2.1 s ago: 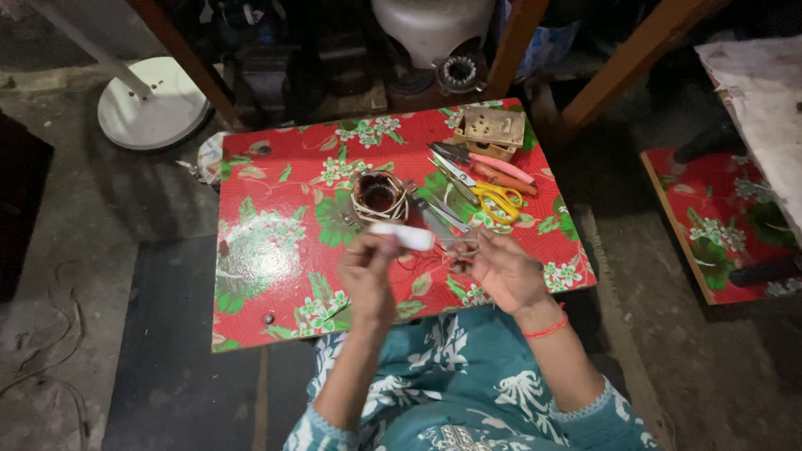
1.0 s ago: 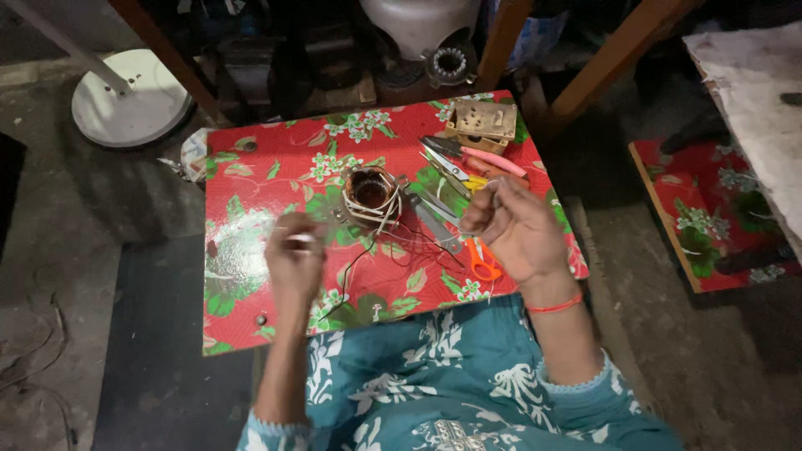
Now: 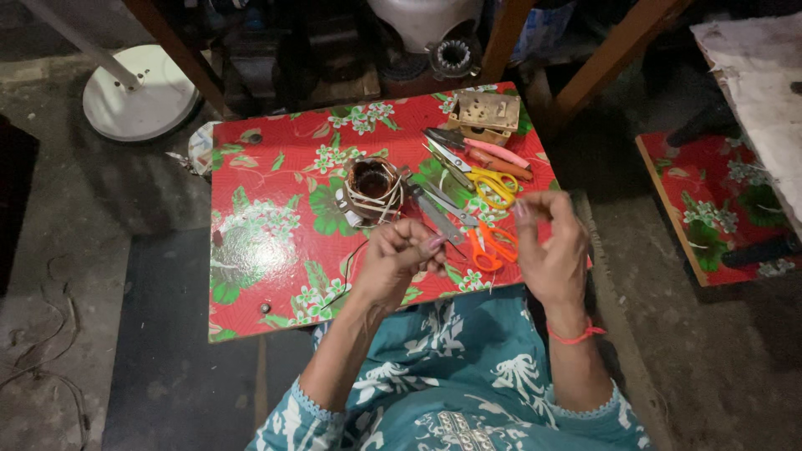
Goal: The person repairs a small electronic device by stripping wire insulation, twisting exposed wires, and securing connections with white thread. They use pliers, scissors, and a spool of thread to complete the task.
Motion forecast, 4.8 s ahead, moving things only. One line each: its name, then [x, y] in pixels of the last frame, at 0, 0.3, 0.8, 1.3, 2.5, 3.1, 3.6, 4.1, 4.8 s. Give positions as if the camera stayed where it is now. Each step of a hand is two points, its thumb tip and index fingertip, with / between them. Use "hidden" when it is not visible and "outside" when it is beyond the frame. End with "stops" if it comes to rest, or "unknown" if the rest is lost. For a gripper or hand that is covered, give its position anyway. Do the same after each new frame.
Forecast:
strand of white thread: [474, 229] [449, 242] [477, 227] [478, 233] [461, 244] [486, 239] [465, 241] [461, 235] [484, 251]
thin red and black lead wires: [407, 229] [407, 229] [407, 229] [407, 229] [407, 229] [407, 229] [407, 229] [406, 231] [442, 232]
left hand: [434, 241]/[431, 246] [449, 239]/[447, 243] [439, 237]/[441, 241] [451, 242]/[455, 246] [456, 240]/[461, 245] [463, 255]/[461, 262] [458, 257]/[465, 258] [467, 262]/[473, 248] [475, 264]/[476, 260]
right hand: [511, 211]/[517, 202] [454, 251]/[445, 238] [505, 226]/[507, 230] [493, 227]/[497, 234] [462, 267]/[444, 230] [504, 223]/[502, 226] [467, 218]/[468, 217] [469, 222]/[468, 226] [492, 248]/[486, 239]

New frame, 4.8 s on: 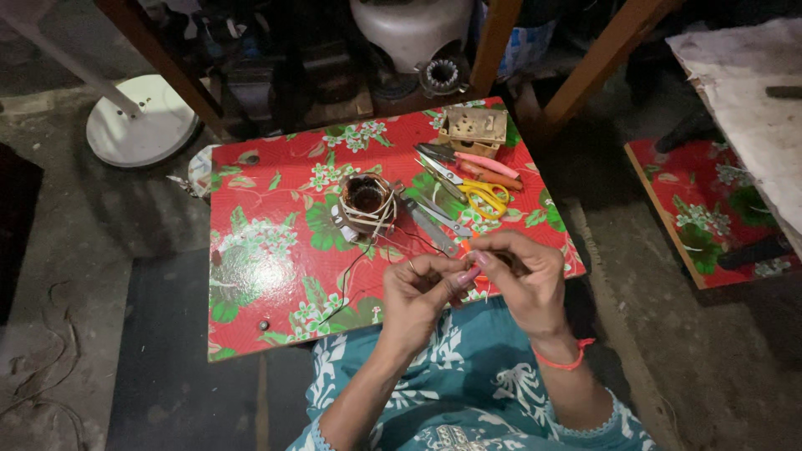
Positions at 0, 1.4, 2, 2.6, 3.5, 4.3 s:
strand of white thread: [474, 262] [463, 272] stops
right hand: [482, 259]/[475, 250] [471, 268]/[466, 270] [472, 268]/[466, 268] [472, 269]/[466, 270] [471, 278]/[469, 276] [473, 271]/[467, 269]

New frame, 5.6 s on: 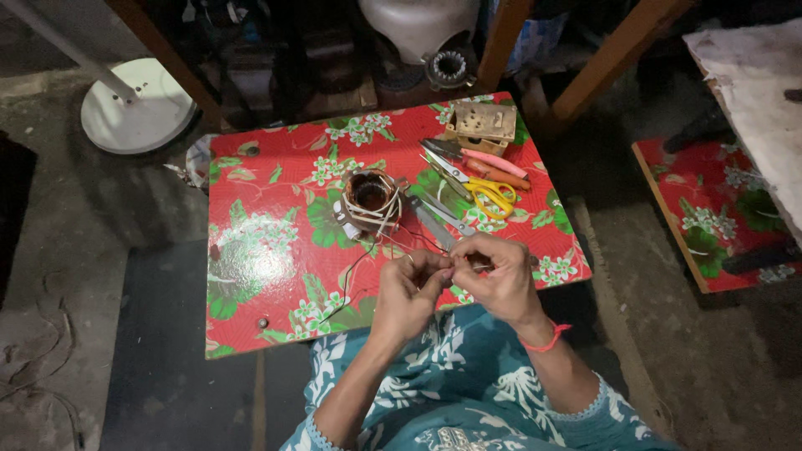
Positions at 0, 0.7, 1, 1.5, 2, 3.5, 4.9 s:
strand of white thread: [450, 267] [439, 253] [441, 250] [436, 247] [439, 250] [431, 249] [402, 258]
slim olive-handled metal tool: [454, 183] [443, 178] [434, 183] [487, 253] [485, 272] [463, 271] [480, 278]
thin red and black lead wires: [420, 239] [404, 234] [405, 228] [404, 228] [405, 230] [409, 233] [420, 241]
left hand: [447, 271]/[450, 269] [431, 250]/[432, 241] [432, 250]/[434, 241] [425, 247]/[427, 235] [428, 249]/[429, 238] [419, 255]/[426, 247] [390, 255]/[390, 252]
right hand: [456, 262]/[456, 258] [447, 192]/[458, 174] [448, 191]/[451, 187] [495, 258]/[488, 244] [481, 274]/[484, 259] [475, 272]/[465, 273] [470, 282]/[473, 277]

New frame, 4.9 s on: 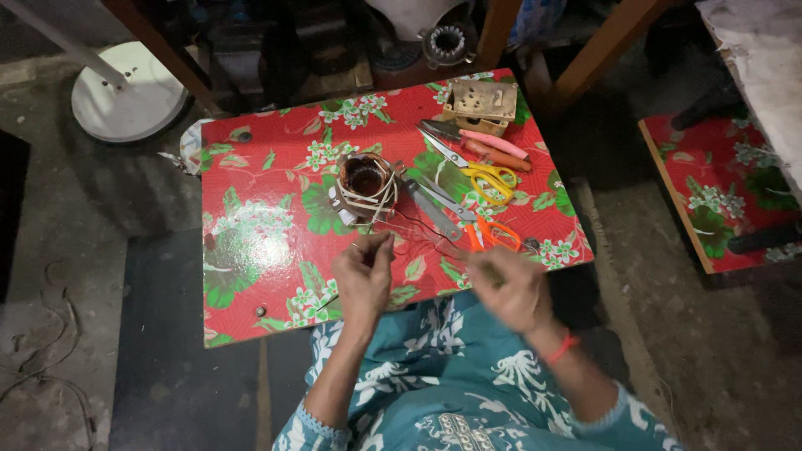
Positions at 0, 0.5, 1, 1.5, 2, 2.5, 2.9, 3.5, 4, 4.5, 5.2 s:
strand of white thread: [401, 243] [439, 251] [449, 254] [483, 243] [449, 258] [470, 262] [504, 246] [447, 249] stops
slim olive-handled metal tool: [480, 266] [467, 204] stops
orange-handled scissors: [477, 224] [477, 224] [477, 224] [477, 224] [477, 224] [471, 221] [457, 220] stops
left hand: [388, 241]/[389, 237] [422, 248]/[423, 244] [433, 248]/[433, 246] [424, 250]/[426, 246] [423, 251]/[425, 248] [432, 253]/[433, 251] [434, 255]/[436, 251] [432, 254]/[436, 246] [439, 256]/[440, 249] [441, 258]/[442, 251] [437, 266]/[440, 257]
right hand: [471, 267]/[474, 262] [516, 175]/[517, 175] [503, 217]/[516, 223] [551, 164]/[548, 172] [522, 221]/[519, 202] [505, 251]/[503, 245] [546, 191]/[548, 180] [457, 251]/[459, 247] [457, 254]/[464, 257] [455, 257]/[459, 261] [450, 259]/[451, 252]

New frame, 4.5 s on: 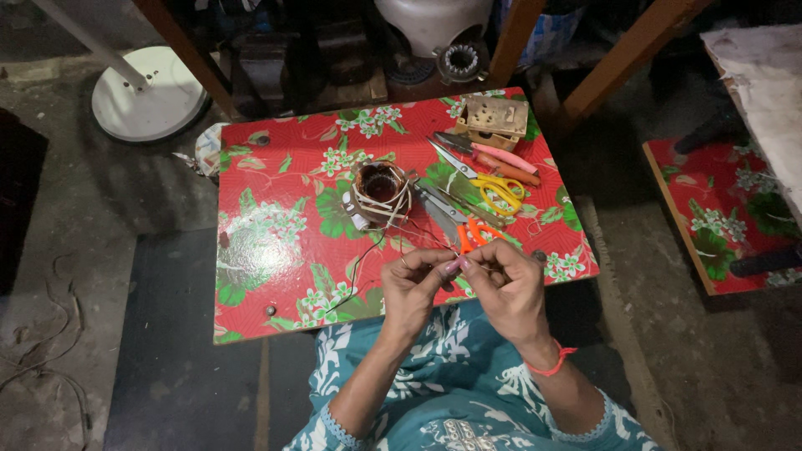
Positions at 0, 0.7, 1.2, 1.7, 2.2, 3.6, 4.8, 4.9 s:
strand of white thread: [459, 259] [456, 258] [468, 260] [460, 258] [455, 257] [448, 249] stops
thin red and black lead wires: [426, 234] [426, 235] [429, 237] [429, 237] [425, 235] [414, 226] stops
left hand: [452, 264]/[453, 257] [448, 271]/[451, 261] [448, 274]/[457, 265] [457, 285]/[459, 266] [451, 266]/[450, 262] [450, 253]/[448, 247] [447, 241]/[449, 235] [445, 240]/[449, 236]
right hand: [466, 262]/[470, 266] [461, 264]/[462, 257] [473, 243]/[473, 252] [464, 241]/[466, 247] [457, 247]/[459, 250] [454, 250]/[460, 244] [462, 250]/[478, 235] [463, 251]/[481, 236]

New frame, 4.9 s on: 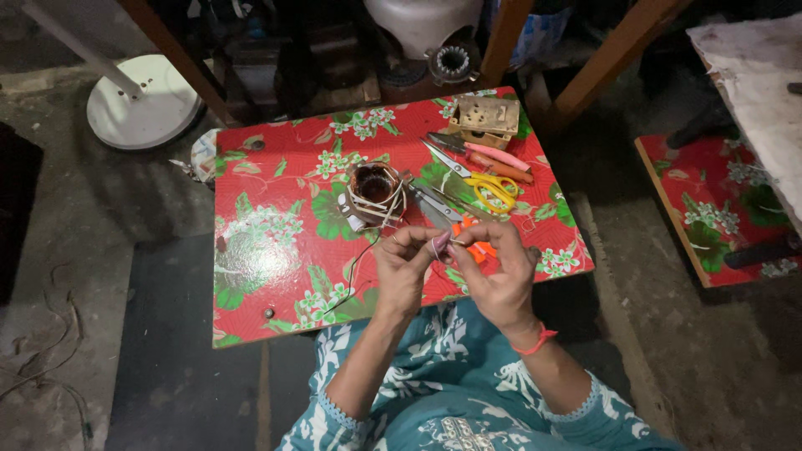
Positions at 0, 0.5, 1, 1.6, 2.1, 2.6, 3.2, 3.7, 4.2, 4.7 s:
left hand: [440, 239]/[443, 236] [443, 244]/[445, 242] [443, 245]/[447, 241] [445, 242]/[448, 239] [441, 245]/[444, 252] [441, 248]/[449, 250] [436, 246]/[440, 251] [416, 240]/[421, 249] [411, 238]/[414, 244] [420, 234]/[429, 241]
right hand: [457, 249]/[474, 235] [449, 255]/[457, 243] [457, 249]/[458, 245] [457, 244]/[461, 243] [456, 243]/[460, 242] [458, 250]/[457, 242] [465, 243]/[469, 240] [473, 250]/[476, 252] [464, 257]/[469, 246] [460, 252]/[456, 237]

